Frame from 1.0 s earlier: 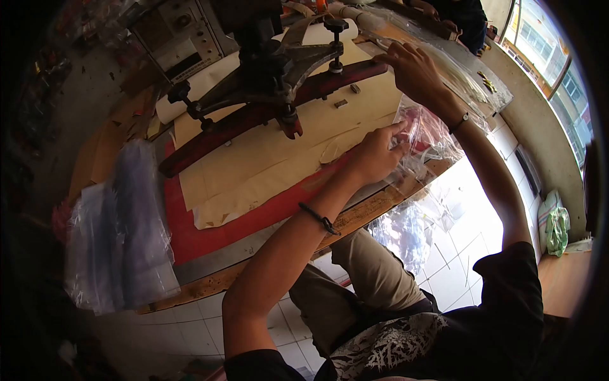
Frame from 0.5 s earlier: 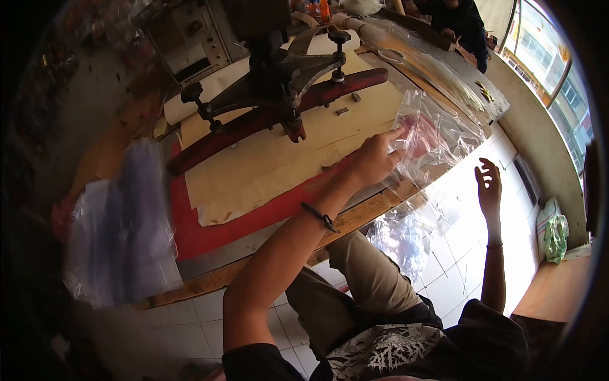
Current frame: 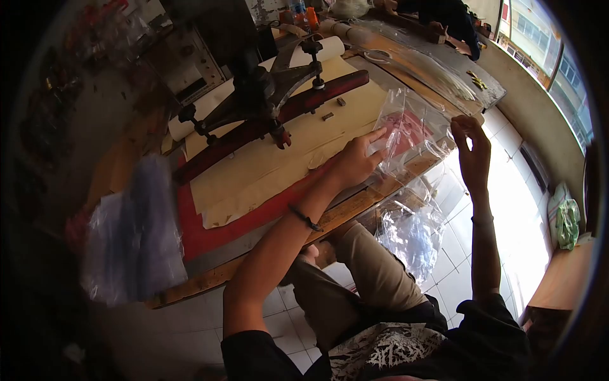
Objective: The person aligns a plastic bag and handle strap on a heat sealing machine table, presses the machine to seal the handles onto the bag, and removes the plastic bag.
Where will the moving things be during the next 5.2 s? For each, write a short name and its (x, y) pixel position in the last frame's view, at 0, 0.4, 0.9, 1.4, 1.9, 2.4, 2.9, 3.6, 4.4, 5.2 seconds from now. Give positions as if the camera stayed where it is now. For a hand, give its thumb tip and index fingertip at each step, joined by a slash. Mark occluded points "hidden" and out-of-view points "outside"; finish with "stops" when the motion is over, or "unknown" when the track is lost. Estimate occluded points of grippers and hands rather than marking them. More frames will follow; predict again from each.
clear plastic bag: (414, 135) (411, 144) (413, 141) (412, 144) (417, 147) (419, 139) (422, 138) (413, 140) (406, 126) (380, 119)
left hand: (388, 152)/(385, 129) (392, 168)/(401, 146) (393, 167)/(400, 147) (388, 169)/(403, 145) (391, 170)/(401, 148) (384, 145)/(387, 121) (380, 142)/(374, 114) (372, 147)/(373, 144) (361, 131)/(353, 115) (329, 138)/(332, 127)
right hand: (453, 124)/(452, 120) (356, 71)/(353, 69) (358, 74)/(355, 72) (399, 68)/(403, 65) (451, 235)/(433, 229) (469, 182)/(463, 170) (459, 182)/(459, 164) (463, 147)/(458, 141) (449, 119)/(451, 98) (408, 94)/(405, 76)

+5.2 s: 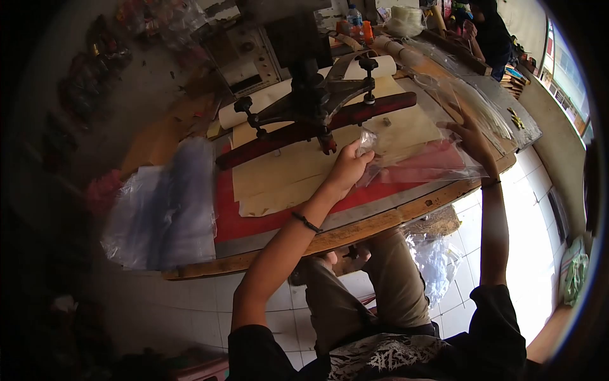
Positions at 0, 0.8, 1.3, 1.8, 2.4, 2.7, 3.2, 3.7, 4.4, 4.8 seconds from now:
clear plastic bag: (421, 143) (414, 145) (389, 154) (355, 159) (350, 158) (347, 161) (340, 158) (342, 160) stops
left hand: (372, 152)/(376, 143) (368, 149)/(356, 135) (351, 167)/(347, 157) (311, 166)/(294, 152) (302, 165)/(294, 150) (301, 166)/(292, 149) (300, 164)/(287, 148) (302, 166)/(292, 149) stops
right hand: (450, 123)/(449, 105) (447, 119)/(446, 102) (415, 123)/(412, 105) (402, 126)/(399, 116) (397, 130)/(389, 125) (402, 133)/(391, 125) (401, 140)/(392, 117) (392, 139)/(384, 123) (397, 152)/(386, 125) (393, 143)/(385, 120)

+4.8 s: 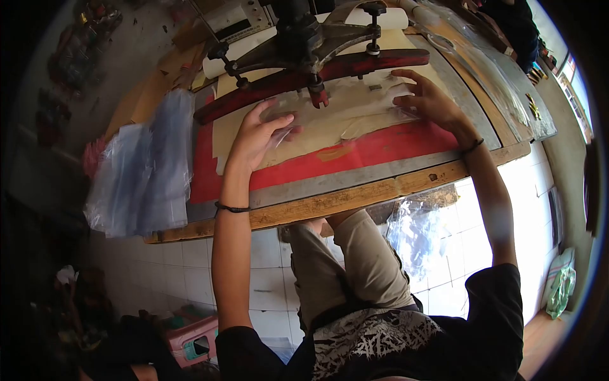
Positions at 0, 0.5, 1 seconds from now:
clear plastic bag: (341, 116) (335, 111) (336, 105)
right hand: (398, 102)/(391, 76) (393, 90)/(395, 71) (404, 97)/(395, 80)

